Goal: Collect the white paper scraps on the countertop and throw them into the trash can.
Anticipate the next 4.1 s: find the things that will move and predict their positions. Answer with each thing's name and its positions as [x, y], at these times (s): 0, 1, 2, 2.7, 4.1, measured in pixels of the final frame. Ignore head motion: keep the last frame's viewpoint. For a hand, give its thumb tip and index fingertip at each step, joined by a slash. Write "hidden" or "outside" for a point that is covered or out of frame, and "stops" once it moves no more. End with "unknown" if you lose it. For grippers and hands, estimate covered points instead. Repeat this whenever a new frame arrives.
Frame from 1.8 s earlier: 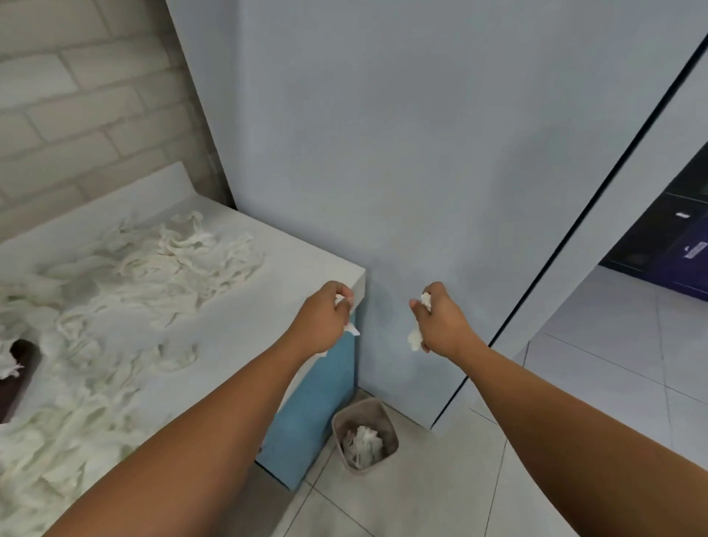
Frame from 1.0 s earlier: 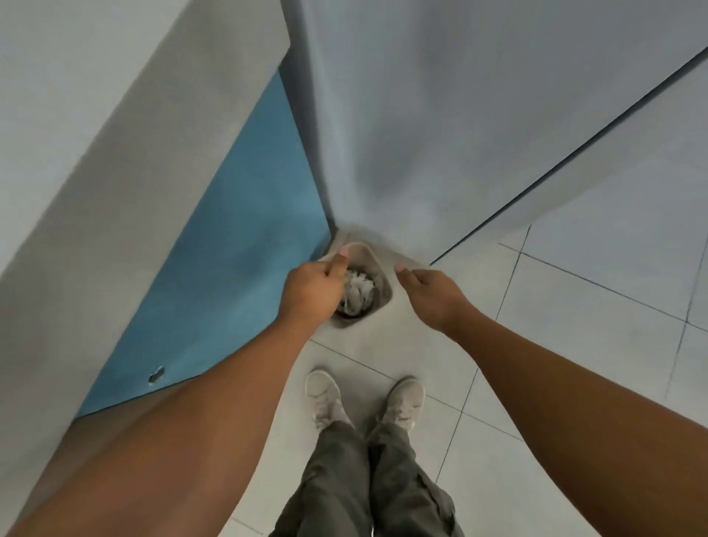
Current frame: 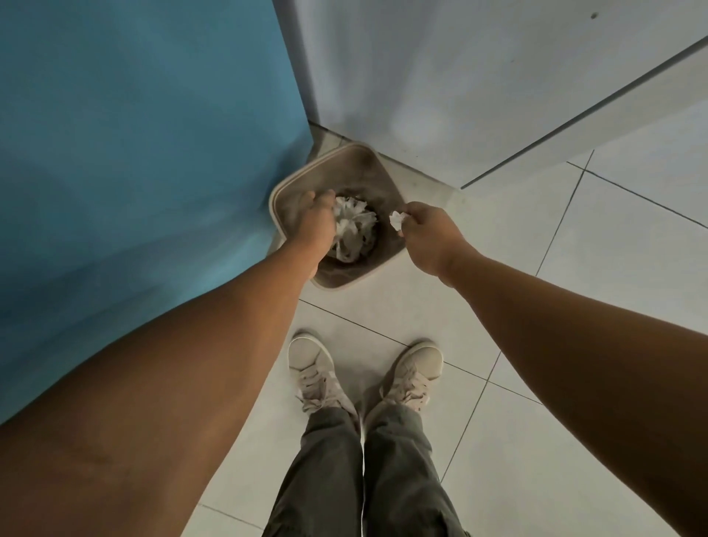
left hand: [336, 187]/[332, 194] [382, 117]/[350, 39] unknown
right hand: [404, 217]/[390, 220] [455, 147]/[454, 103] unknown

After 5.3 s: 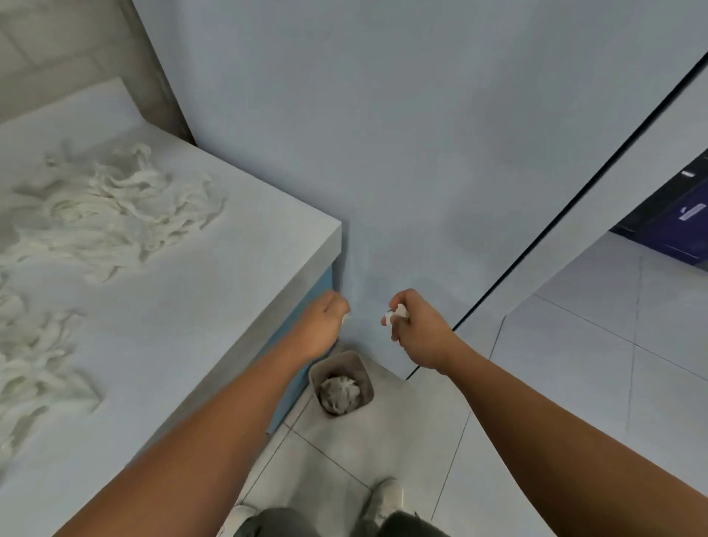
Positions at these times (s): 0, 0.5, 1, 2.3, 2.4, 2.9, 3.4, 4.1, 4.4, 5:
small white paper scrap: [345, 318] [342, 352] [340, 393] hidden hidden hidden hidden hidden hidden hidden
curled white paper scrap: [396, 314] [388, 349] [360, 391] hidden hidden hidden hidden hidden hidden hidden
crumpled white paper scrap: hidden hidden hidden hidden hidden hidden hidden hidden [87, 244] outside
left hand: [346, 300]/[342, 314] [343, 353]/[345, 350] [340, 396]/[340, 390] [347, 379]/[343, 371] [351, 368]/[346, 359] [363, 295]/[352, 275] [229, 253]/[216, 228] [122, 265]/[112, 239] [90, 244]/[87, 241] outside
right hand: [398, 313]/[392, 308] [389, 350]/[384, 344] [364, 383]/[360, 383] [370, 381]/[366, 372] [374, 372]/[371, 359] [373, 299]/[370, 274] [271, 248]/[262, 220] [154, 258]/[152, 233] [143, 250]/[140, 232] [98, 274]/[90, 246]

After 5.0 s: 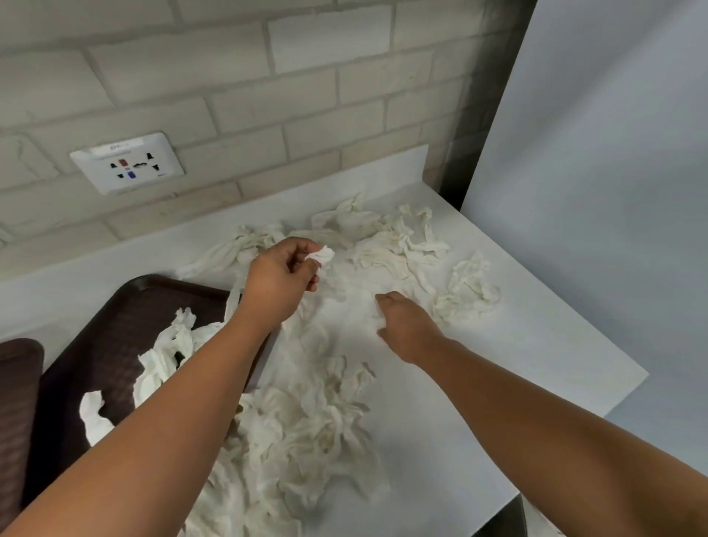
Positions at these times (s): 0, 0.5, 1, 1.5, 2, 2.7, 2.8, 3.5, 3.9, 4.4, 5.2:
crumpled white paper scrap: [321, 258] [321, 259] [380, 249] [574, 310] outside [537, 503] [522, 500] hidden hidden hidden hidden
long white paper strip: hidden [401, 320] [444, 316] [656, 376] outside [599, 522] [584, 524] [551, 536] [505, 496] hidden hidden
left hand: [311, 261]/[317, 252] [309, 265]/[317, 257] [370, 258]/[376, 248] [571, 314]/[573, 311] [700, 468]/[700, 462] [527, 507]/[535, 501] [513, 506]/[522, 501] [483, 506]/[474, 482] [474, 504]/[473, 489] [482, 493]/[479, 478] [678, 502]/[665, 457]
right hand: [382, 329]/[380, 299] [417, 333]/[411, 312] [483, 317]/[477, 315] [693, 370]/[684, 380] outside outside/[598, 520] outside/[586, 527] outside/[550, 536] [499, 498]/[507, 492] [509, 526]/[513, 517] [691, 516]/[686, 474]

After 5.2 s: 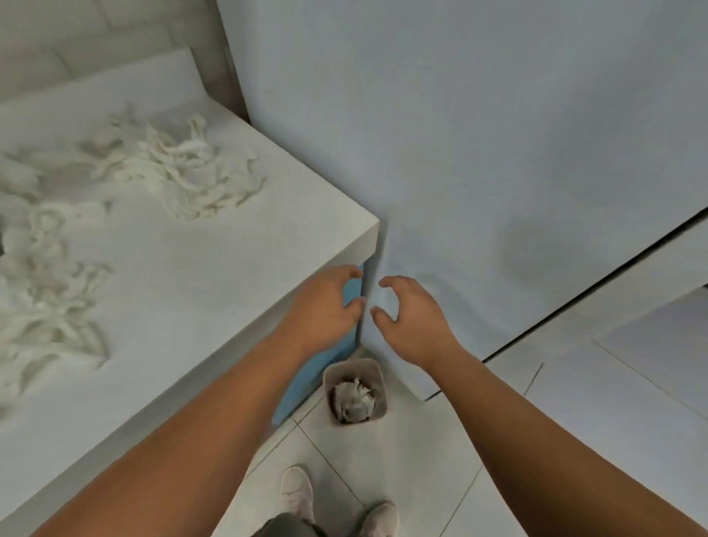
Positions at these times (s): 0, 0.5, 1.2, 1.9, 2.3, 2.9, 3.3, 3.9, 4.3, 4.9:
torn white paper scrap: hidden hidden [183, 199] [92, 129] [120, 126] [323, 258] [367, 364] [349, 390] [348, 397] hidden
twisted white paper scrap: hidden hidden [220, 183] [195, 170] [225, 128] [403, 261] [421, 376] [389, 400] [380, 407] [364, 399]
left hand: [360, 298]/[359, 270] [243, 207]/[239, 181] [176, 207]/[173, 204] [95, 126]/[103, 126] [118, 121]/[133, 121] [311, 241]/[320, 236] [370, 372]/[375, 355] [347, 390]/[351, 379] [346, 396]/[349, 388] [332, 394]/[334, 380]
right hand: [374, 308]/[381, 280] [283, 216]/[288, 185] [224, 190]/[227, 169] [210, 148]/[211, 158] [210, 110]/[220, 124] [418, 241]/[393, 237] [417, 370]/[417, 354] [394, 402]/[391, 398] [382, 411]/[383, 407] [369, 400]/[366, 391]

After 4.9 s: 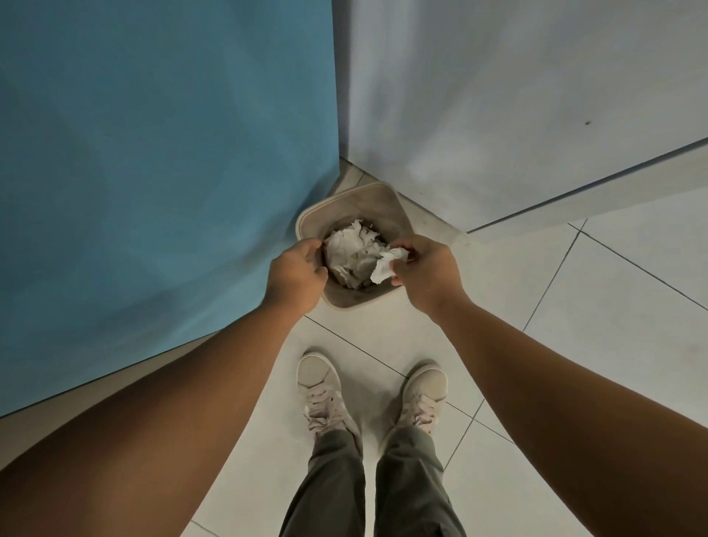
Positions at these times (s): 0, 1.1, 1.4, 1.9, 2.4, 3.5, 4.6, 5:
left hand: [323, 269]/[318, 242] [448, 30]/outside unknown
right hand: [398, 265]/[388, 249] [520, 121]/outside unknown

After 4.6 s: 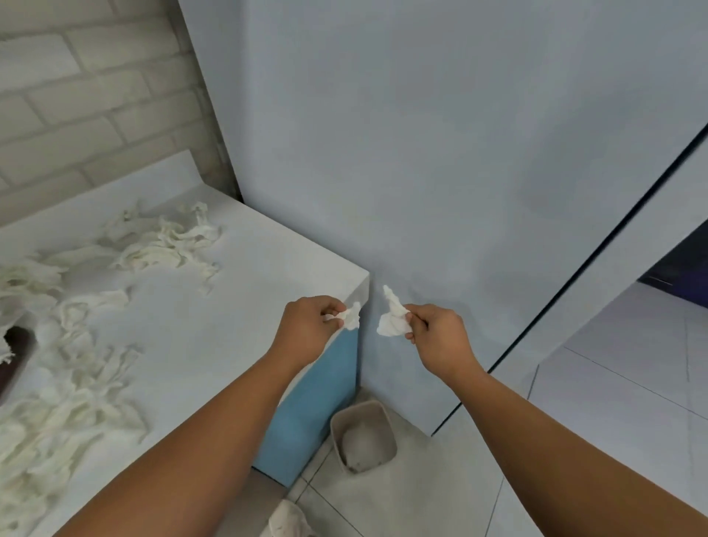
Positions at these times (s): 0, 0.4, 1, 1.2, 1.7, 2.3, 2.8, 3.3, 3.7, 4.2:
small twisted white paper scrap: [347, 317] [372, 374] [358, 429] [359, 437] [360, 446] hidden hidden hidden hidden hidden
triangular white paper scrap: [393, 316] [406, 376] [391, 425] [392, 432] [385, 440] [370, 441] hidden hidden hidden hidden
left hand: [341, 321]/[343, 311] [365, 383]/[371, 372] [354, 435]/[356, 428] [356, 443]/[358, 436] [358, 449]/[358, 435] [344, 441]/[345, 429] [361, 431]/[361, 415] [378, 363]/[374, 340] [342, 307]/[332, 278] [199, 294]/[194, 270]
right hand: [414, 316]/[401, 311] [425, 386]/[415, 381] [406, 432]/[399, 426] [406, 439]/[398, 434] [395, 448]/[390, 442] [373, 449]/[373, 441] [387, 445]/[386, 440] [407, 371]/[408, 351] [375, 307]/[368, 285] [244, 281]/[239, 258]

